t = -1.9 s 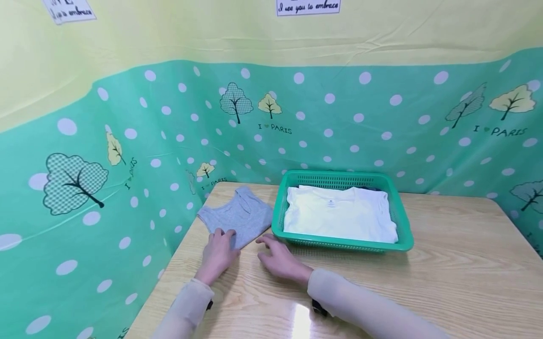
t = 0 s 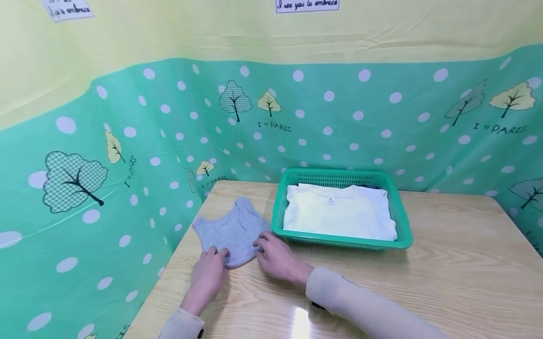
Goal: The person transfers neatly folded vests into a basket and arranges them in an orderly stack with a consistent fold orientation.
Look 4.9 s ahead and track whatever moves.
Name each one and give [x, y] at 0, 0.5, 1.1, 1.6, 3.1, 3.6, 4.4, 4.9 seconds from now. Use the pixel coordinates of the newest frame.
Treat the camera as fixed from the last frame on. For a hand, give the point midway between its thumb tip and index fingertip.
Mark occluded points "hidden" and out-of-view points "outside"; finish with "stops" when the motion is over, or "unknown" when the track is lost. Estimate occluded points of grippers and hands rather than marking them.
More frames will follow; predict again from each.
folded gray vest: [233, 234] [233, 237] [235, 245] [236, 253] [237, 259] [238, 264] [240, 274] [240, 277]
left hand: [220, 263] [223, 264] [222, 272] [217, 276] [208, 261] [209, 267] stops
right hand: [252, 251] [254, 253] [257, 261] [260, 258] [257, 253] [263, 257] [265, 264] [263, 270]

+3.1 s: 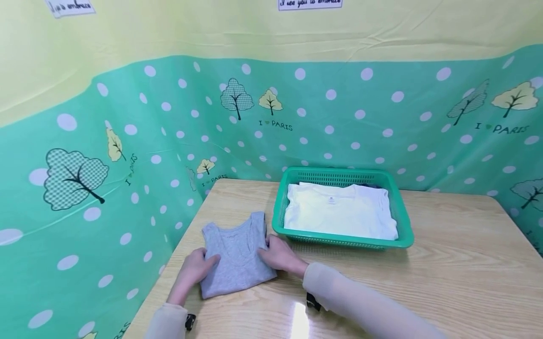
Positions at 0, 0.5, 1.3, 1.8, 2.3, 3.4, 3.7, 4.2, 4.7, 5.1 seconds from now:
folded gray vest: [238, 258] [239, 263] [240, 272] [240, 275] [236, 278] [226, 278] [222, 275] [223, 265] [233, 252] [243, 243]
left hand: [209, 260] [210, 265] [212, 266] [212, 265] [210, 266] [197, 264] [195, 262] [194, 251] [202, 238] [213, 231]
right hand: [258, 252] [263, 256] [266, 263] [264, 269] [262, 270] [251, 271] [249, 268] [249, 260] [258, 247] [269, 236]

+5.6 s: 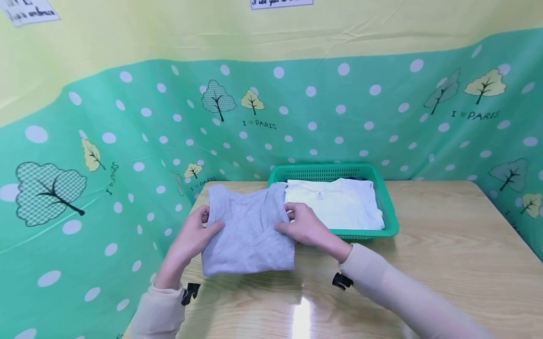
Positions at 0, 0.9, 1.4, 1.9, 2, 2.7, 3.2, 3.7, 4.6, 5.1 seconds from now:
folded gray vest: [249, 232] [271, 218] [282, 212] [294, 202] [297, 201] [308, 196] [313, 195] [318, 198] [318, 202] [320, 202]
left hand: [216, 221] [239, 206] [251, 200] [263, 191] [265, 190] [276, 183] [284, 181] [289, 185] [291, 190] [292, 197]
right hand: [273, 223] [295, 211] [307, 206] [319, 197] [321, 196] [332, 189] [338, 191] [342, 196] [344, 199] [346, 202]

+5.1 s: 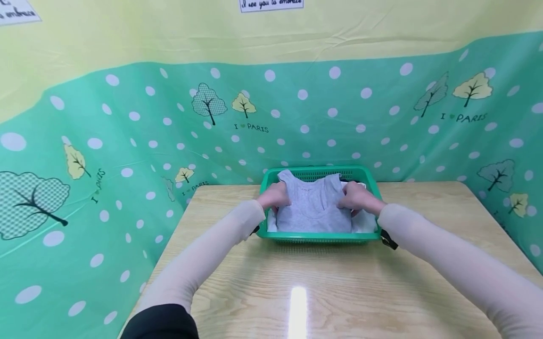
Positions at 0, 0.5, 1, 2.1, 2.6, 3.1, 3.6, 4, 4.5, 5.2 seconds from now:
left hand: [285, 200] [285, 207] [296, 210] [283, 181] [281, 183] [282, 183] [285, 183] [285, 184] [284, 186] [293, 206]
right hand: [339, 205] [342, 210] [328, 210] [335, 186] [330, 179] [330, 176] [328, 179] [328, 176] [331, 183] [325, 199]

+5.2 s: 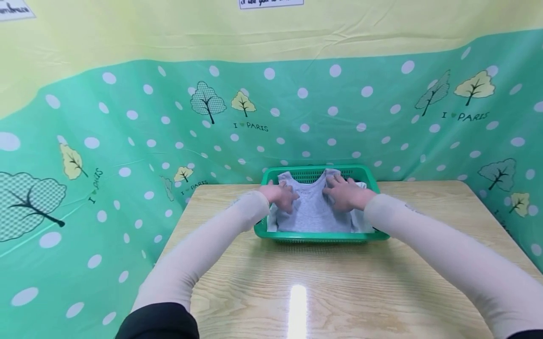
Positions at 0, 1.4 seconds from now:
left hand: [293, 205] [305, 237]
right hand: [325, 199] [349, 232]

